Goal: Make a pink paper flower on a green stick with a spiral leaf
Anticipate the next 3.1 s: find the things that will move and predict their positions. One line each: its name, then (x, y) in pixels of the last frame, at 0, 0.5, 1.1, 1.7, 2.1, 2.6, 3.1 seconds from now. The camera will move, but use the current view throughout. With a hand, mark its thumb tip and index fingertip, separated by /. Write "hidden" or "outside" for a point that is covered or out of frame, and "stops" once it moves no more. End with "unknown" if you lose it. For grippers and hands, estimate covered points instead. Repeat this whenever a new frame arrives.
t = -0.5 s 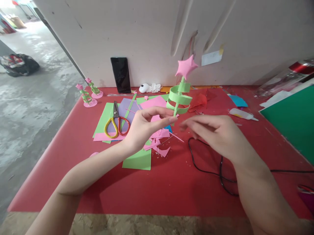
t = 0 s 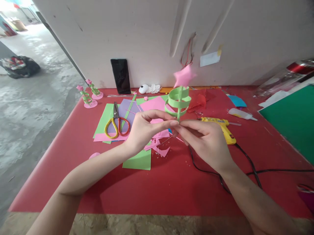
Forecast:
pink paper star flower on green stick with spiral leaf: (180, 95) (187, 94) (195, 93) (200, 93) (200, 92) (187, 96) (187, 98)
left hand: (180, 122)/(174, 122) (172, 105)/(170, 115) (173, 112)/(161, 136) (183, 124)/(178, 135) (166, 106)/(166, 115) (174, 107)/(171, 114) (180, 120)/(176, 126)
right hand: (173, 124)/(174, 137) (176, 127)/(172, 135) (180, 122)/(179, 132) (181, 122)/(181, 136) (179, 124)/(177, 136) (174, 128)/(178, 144) (173, 129)/(174, 142)

